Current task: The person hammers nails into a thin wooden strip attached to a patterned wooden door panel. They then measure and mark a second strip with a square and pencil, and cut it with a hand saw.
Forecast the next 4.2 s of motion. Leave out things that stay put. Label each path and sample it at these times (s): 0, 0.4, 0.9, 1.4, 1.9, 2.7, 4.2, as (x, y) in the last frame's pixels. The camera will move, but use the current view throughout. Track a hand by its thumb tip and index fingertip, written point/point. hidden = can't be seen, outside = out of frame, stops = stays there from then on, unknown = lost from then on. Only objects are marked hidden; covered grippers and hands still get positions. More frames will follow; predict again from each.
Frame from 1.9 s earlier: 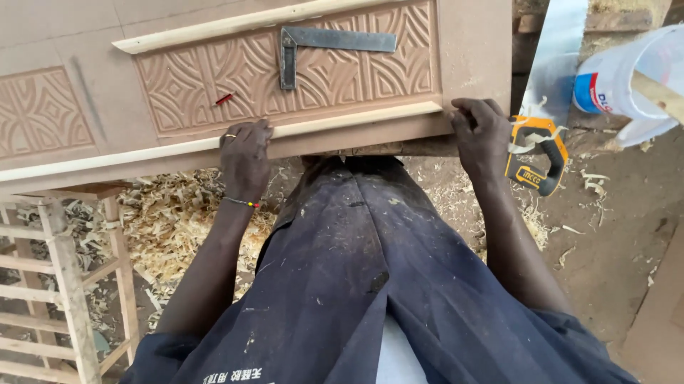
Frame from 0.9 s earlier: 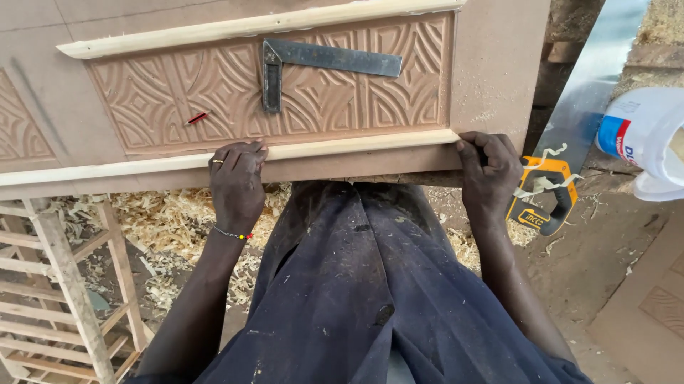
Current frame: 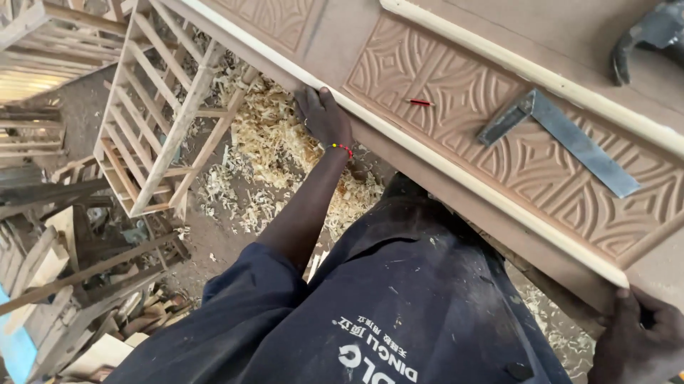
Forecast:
long thin wooden strip: (401, 141) (407, 135) (406, 137) (421, 143) (417, 140) (414, 140) (398, 128)
left hand: (322, 91)/(307, 88) (326, 87)/(311, 79) (334, 83)/(301, 84) (335, 81)/(301, 80) (336, 81)/(303, 81) (341, 84)/(307, 81) (369, 101)/(323, 90)
right hand: (628, 289)/(631, 289) (632, 286)/(634, 287) (628, 298)/(632, 297) (631, 288)/(633, 296) (631, 289)/(633, 293) (630, 294)/(637, 291) (414, 106)/(415, 98)

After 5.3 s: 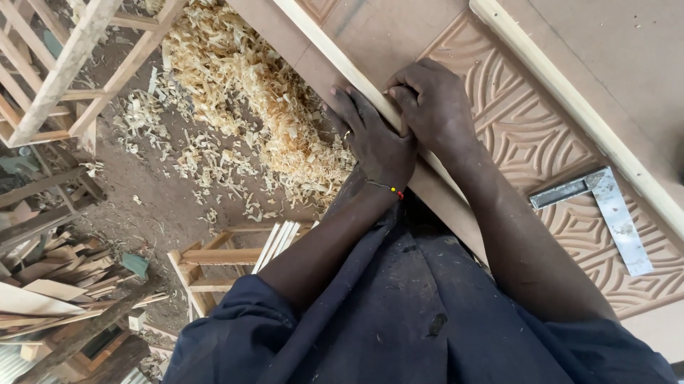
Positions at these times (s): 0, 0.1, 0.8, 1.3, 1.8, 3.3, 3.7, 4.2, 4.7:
long thin wooden strip: (385, 109) (384, 110) (384, 109) (431, 163) (408, 200) (415, 244) (451, 249) (491, 272) (499, 292)
metal try square: (611, 203) (611, 203) (611, 203) (611, 203) (611, 203) hidden (667, 232) (507, 178) (517, 194)
left hand: (403, 104)/(346, 89) (403, 104)/(346, 90) (402, 105)/(345, 89) (407, 118)/(345, 90) (384, 138)/(349, 119) (473, 250)/(487, 226) (483, 268)/(502, 231) (524, 273)/(506, 267) (536, 296)/(503, 290)
right hand: (394, 91)/(391, 89) (395, 90)/(391, 89) (395, 90)/(389, 90) (465, 172)/(459, 162) (424, 236)/(430, 215) outside (571, 362)/(583, 346) (462, 308)/(471, 293) (470, 328)/(482, 312)

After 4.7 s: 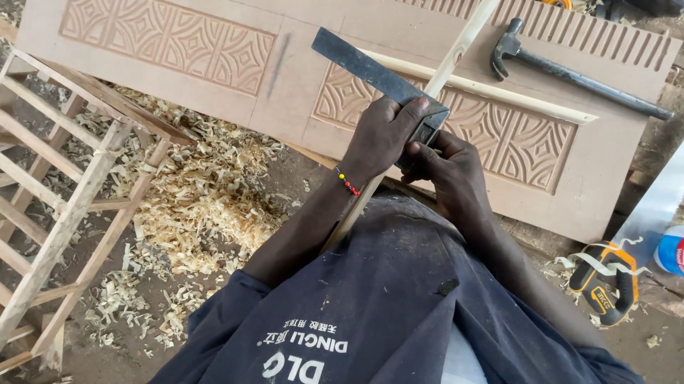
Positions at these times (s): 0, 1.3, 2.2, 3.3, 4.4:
long thin wooden strip: (411, 124) (424, 115) (436, 117) (424, 92) (426, 99)
metal try square: (395, 89) (394, 101) (399, 104) (499, 63) (411, 97)
short red pencil: hidden (434, 105) (454, 125) hidden hidden
left hand: (422, 101)/(417, 128) (429, 114)/(408, 144) (438, 111)/(421, 154) (408, 124)/(408, 105) (412, 127)/(403, 105)
right hand: (404, 142)/(409, 139) (446, 97)/(446, 105) (469, 114)/(464, 112) (500, 125)/(507, 107) (424, 129)/(423, 120)

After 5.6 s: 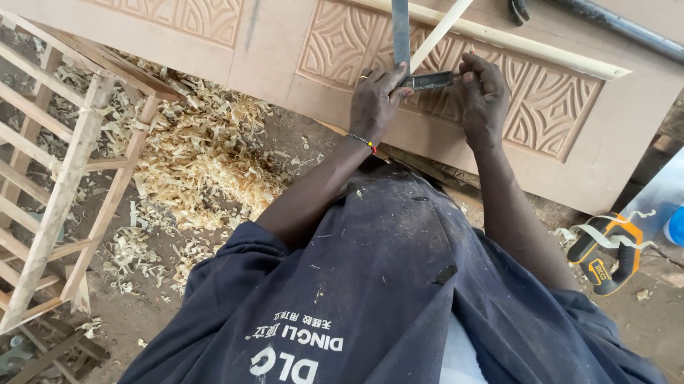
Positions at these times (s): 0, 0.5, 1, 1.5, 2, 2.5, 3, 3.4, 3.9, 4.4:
long thin wooden strip: (419, 58) (421, 53) (420, 54) (419, 57) (420, 56) (422, 49) (419, 51) (425, 47) (423, 48) (429, 39)
short red pencil: hidden hidden hidden hidden (453, 51) (415, 62) (416, 67) (417, 60) stops
right hand: (468, 72)/(464, 56) (469, 64)/(460, 52) (460, 67)/(451, 57) (458, 65)/(448, 57) (456, 57)/(448, 48) (419, 59)/(416, 63) (421, 66)/(414, 70) (421, 57)/(415, 61) stops

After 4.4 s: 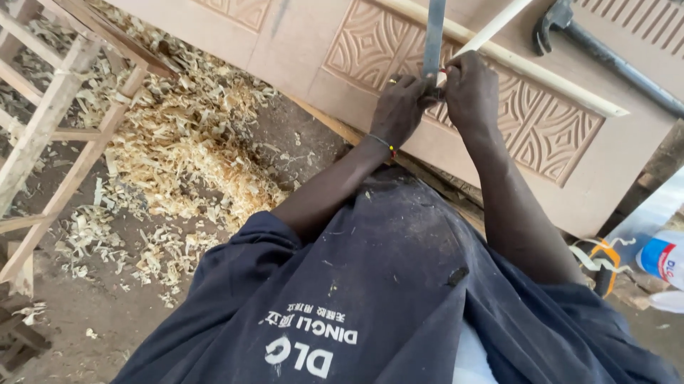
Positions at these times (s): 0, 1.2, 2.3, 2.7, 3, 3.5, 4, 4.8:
long thin wooden strip: (460, 55) (451, 60) (410, 83) (428, 92) (471, 140) (554, 193) (552, 173) (550, 134)
metal try square: (432, 55) (430, 52) (423, 17) (410, 42) stops
short red pencil: (442, 70) hidden hidden (425, 58) stops
hand saw with orange and black handle: (636, 226) (636, 226) (636, 226) (636, 226) (641, 233) (663, 237) (660, 189) (660, 189)
white plastic glue bucket with stick: (663, 257) (663, 257) (663, 257) (663, 257) (663, 257) (663, 257) (663, 257) outside
left hand: (436, 99)/(432, 85) (438, 100)/(432, 83) (420, 86)/(413, 75) (427, 101)/(424, 91) (479, 148)/(473, 139) (559, 201)/(553, 191) (571, 181)/(565, 169) (504, 155)/(502, 146)
right hand: (455, 69)/(448, 73) (456, 84)/(451, 70) (423, 86)/(424, 77) (495, 150)/(522, 129) (552, 262)/(599, 267) (621, 298)/(643, 301) (605, 303)/(613, 292) outside

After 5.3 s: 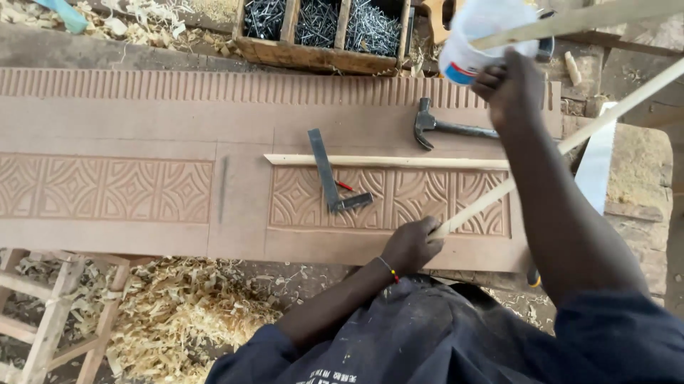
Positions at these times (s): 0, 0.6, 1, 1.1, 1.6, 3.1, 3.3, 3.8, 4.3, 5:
long thin wooden strip: (481, 203) (544, 187) (503, 221) (494, 234) (529, 298) (582, 270) (614, 272) (644, 244) outside (641, 273)
hand saw with orange and black handle: (594, 171) (594, 171) (594, 171) (581, 210) (622, 280) (626, 377) outside outside outside (680, 336)
white plastic glue bucket with stick: (487, 37) (436, 53) (436, 53) (436, 53) (436, 53) (436, 53) (436, 53) (436, 53) (436, 53) hidden
left hand: (442, 242)/(437, 234) (452, 244)/(448, 234) (471, 248)/(465, 235) (488, 252)/(479, 241) (563, 297)/(556, 275) (588, 278)/(590, 268) (605, 273)/(606, 272) (632, 248)/(641, 242) (658, 249)/(661, 243) (592, 301)/(597, 290)
right hand: (503, 52)/(512, 69) (437, 72)/(432, 78) (552, 253)/(563, 244) (535, 288)/(559, 272) (607, 378)/(627, 378) outside outside outside outside outside

